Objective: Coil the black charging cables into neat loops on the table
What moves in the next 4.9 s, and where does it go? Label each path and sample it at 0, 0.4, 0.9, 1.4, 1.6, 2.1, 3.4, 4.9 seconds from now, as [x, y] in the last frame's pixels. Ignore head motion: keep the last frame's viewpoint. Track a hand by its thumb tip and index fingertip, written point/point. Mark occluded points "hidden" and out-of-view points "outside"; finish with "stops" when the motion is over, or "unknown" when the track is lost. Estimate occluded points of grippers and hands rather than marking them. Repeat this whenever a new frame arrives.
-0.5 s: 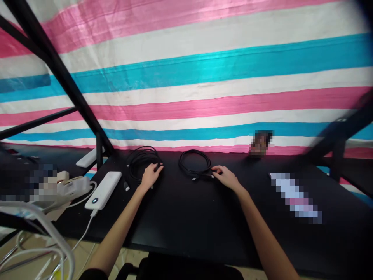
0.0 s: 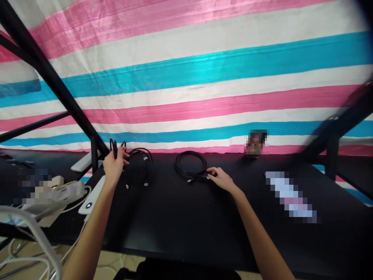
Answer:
black charging cable: [121, 152] [130, 156] [88, 123] [109, 136] [131, 157] [150, 169] [202, 217] [192, 264]
left hand: [123, 147]/[127, 149] [136, 147]/[138, 148] [66, 112]/[82, 114] [99, 145]/[116, 142] [122, 166]/[133, 164] [148, 188]/[159, 183] [120, 233]/[144, 239] [177, 241]/[171, 234]
right hand: [209, 175]/[208, 172] [209, 176]/[207, 172] [210, 176]/[207, 172] [209, 176]/[207, 172] [209, 176]/[206, 173] [219, 160]/[202, 167] [228, 236]/[219, 244] [218, 264]/[210, 221]

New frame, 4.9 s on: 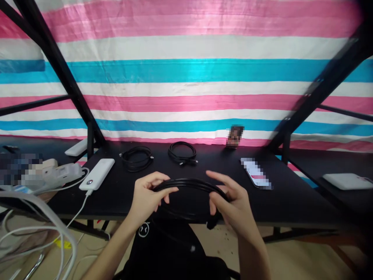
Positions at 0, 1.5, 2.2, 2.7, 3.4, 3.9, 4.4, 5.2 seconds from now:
black charging cable: [188, 194] [222, 169] [186, 172] [197, 174] [194, 180] [201, 164] [195, 176] [196, 182]
left hand: [177, 184]/[172, 183] [96, 160]/[105, 174] [165, 162]/[169, 160] [187, 180]/[171, 142] [192, 172]/[189, 173] [187, 163]/[187, 175] [185, 164]/[178, 180] [185, 170]/[190, 169]
right hand: [204, 189]/[200, 170] [350, 189]/[325, 197] [200, 174]/[196, 171] [207, 190]/[202, 188] [202, 167]/[198, 172] [228, 156]/[221, 167] [202, 171]/[201, 162] [223, 174]/[216, 182]

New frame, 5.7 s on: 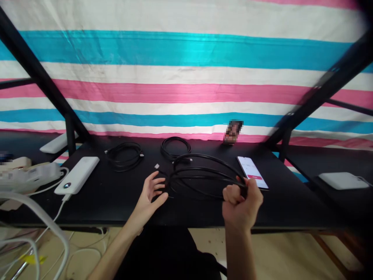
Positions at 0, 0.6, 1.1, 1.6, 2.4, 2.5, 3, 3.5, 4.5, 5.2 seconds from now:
black charging cable: [204, 177] [185, 191] [184, 202] [174, 182] [179, 176] [179, 175] [183, 172] [164, 176] [159, 175] [182, 166]
left hand: [165, 191]/[158, 173] [161, 175]/[172, 174] [180, 191]/[169, 199] [144, 168]/[146, 190] [150, 176]/[161, 176] [150, 175]/[160, 177] [163, 182]/[165, 185] [149, 161]/[160, 171] [138, 168]/[142, 163] [170, 177]/[165, 168]
right hand: [247, 176]/[234, 181] [214, 175]/[204, 180] [192, 183]/[187, 183] [183, 182]/[184, 193] [202, 163]/[193, 165] [202, 163]/[192, 166] [208, 158]/[201, 154] [178, 166]/[173, 157] [176, 170]/[174, 163] [208, 158]/[202, 161]

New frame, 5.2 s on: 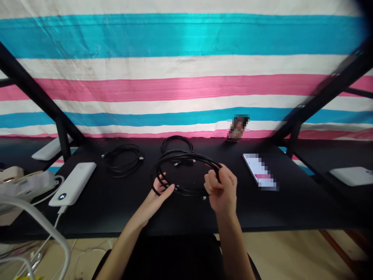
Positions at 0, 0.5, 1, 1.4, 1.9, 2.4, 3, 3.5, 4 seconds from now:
black charging cable: [186, 173] [181, 169] [171, 184] [179, 197] [179, 194] [178, 187] [169, 184] [159, 165] [170, 157]
left hand: [173, 184]/[167, 173] [169, 180]/[173, 179] [154, 176]/[148, 180] [173, 191]/[165, 176] [163, 177]/[166, 184] [167, 174]/[166, 169] [156, 175]/[140, 195] [140, 169]/[139, 194] [168, 168]/[170, 175]
right hand: [218, 168]/[210, 170] [212, 160]/[198, 161] [183, 178]/[184, 166] [197, 172]/[181, 179] [195, 168]/[183, 175] [194, 165]/[189, 165] [193, 166]/[189, 161] [178, 176]/[174, 176] [181, 165]/[178, 172]

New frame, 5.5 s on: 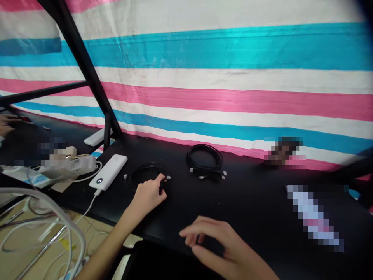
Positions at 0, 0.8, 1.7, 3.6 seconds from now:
black charging cable: [147, 179] [179, 215] [193, 221] [220, 192]
left hand: [160, 190]/[164, 180] [164, 188]/[161, 204] [187, 220]/[171, 217] [146, 162]/[143, 175]
right hand: [193, 248]/[177, 239] [203, 203]/[198, 190] [216, 215]/[209, 223] [275, 191]/[263, 192]

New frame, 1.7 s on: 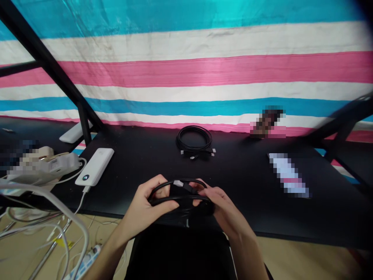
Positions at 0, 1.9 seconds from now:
black charging cable: [181, 199] [222, 165]
left hand: [177, 199]/[161, 200] [130, 150]/[127, 164]
right hand: [205, 190]/[199, 198] [259, 158]/[249, 161]

